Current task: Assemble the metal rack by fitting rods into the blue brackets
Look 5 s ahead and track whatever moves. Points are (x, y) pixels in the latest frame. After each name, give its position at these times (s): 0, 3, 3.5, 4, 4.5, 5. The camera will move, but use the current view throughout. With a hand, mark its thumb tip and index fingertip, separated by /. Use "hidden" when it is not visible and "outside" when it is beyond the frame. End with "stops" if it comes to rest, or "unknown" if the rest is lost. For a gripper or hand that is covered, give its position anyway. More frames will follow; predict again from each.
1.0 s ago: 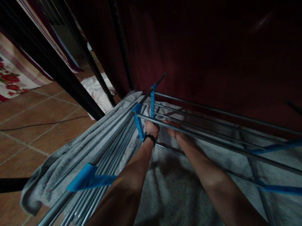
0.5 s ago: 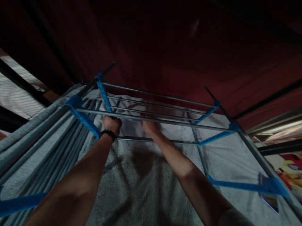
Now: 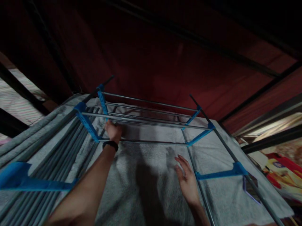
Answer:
silver metal rod: hidden hidden hidden (141, 215) (145, 167) (150, 145)
right hand: (178, 167)/(174, 158) (155, 195)/(152, 183) (154, 194)/(151, 185) (175, 175)/(173, 172) (181, 145)/(182, 146) (177, 141)/(179, 140)

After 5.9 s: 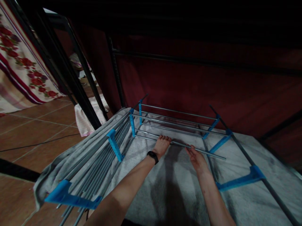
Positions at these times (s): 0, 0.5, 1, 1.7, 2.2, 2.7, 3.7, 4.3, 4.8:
silver metal rod: (176, 143) (175, 142) (179, 142) (173, 167) (172, 170) (172, 170) (162, 167) (166, 167) (168, 167)
left hand: (168, 142)/(170, 142) (167, 142)/(169, 141) (150, 148)/(153, 145) (119, 173)/(120, 167) unknown
right hand: (191, 147)/(191, 147) (191, 146)/(191, 147) (197, 147)/(198, 149) (191, 172)/(192, 173) (191, 177)/(190, 178) (192, 177)/(191, 179) (190, 174)/(189, 178) unknown

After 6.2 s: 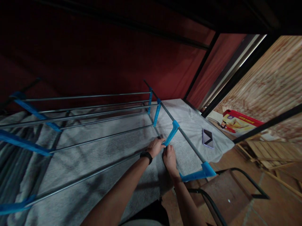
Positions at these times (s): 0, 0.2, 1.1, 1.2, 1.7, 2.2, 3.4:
silver metal rod: (120, 161) (119, 163) (117, 166) stops
left hand: (165, 147)/(165, 142) (165, 147)/(165, 144) (165, 149)/(163, 149) stops

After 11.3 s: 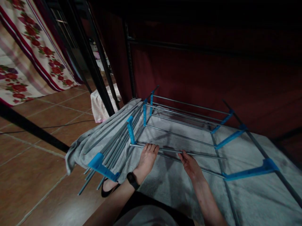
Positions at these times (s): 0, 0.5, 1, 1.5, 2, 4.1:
silver metal rod: (171, 151) (172, 146) (173, 142) (175, 140) (182, 134) (179, 140)
left hand: (153, 152)/(158, 148) (154, 144)/(160, 139) (155, 138)/(161, 134) (154, 136)/(160, 132) (159, 135)/(165, 128) (255, 168)/(248, 167)
right hand: (183, 153)/(185, 153) (186, 151)/(187, 150) (188, 149)/(188, 147) (191, 145)/(192, 144) (198, 138)/(196, 138) (267, 173)/(254, 169)

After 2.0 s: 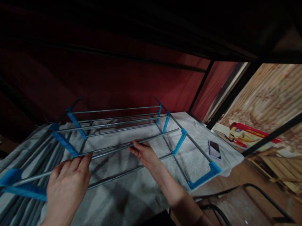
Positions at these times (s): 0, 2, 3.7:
silver metal rod: (120, 148) (125, 153) (125, 151)
left hand: (89, 167)/(97, 152) (181, 140)/(178, 141) (181, 138)/(178, 138)
right hand: (135, 143)/(135, 144) (184, 140)/(180, 141) (184, 137)/(179, 140)

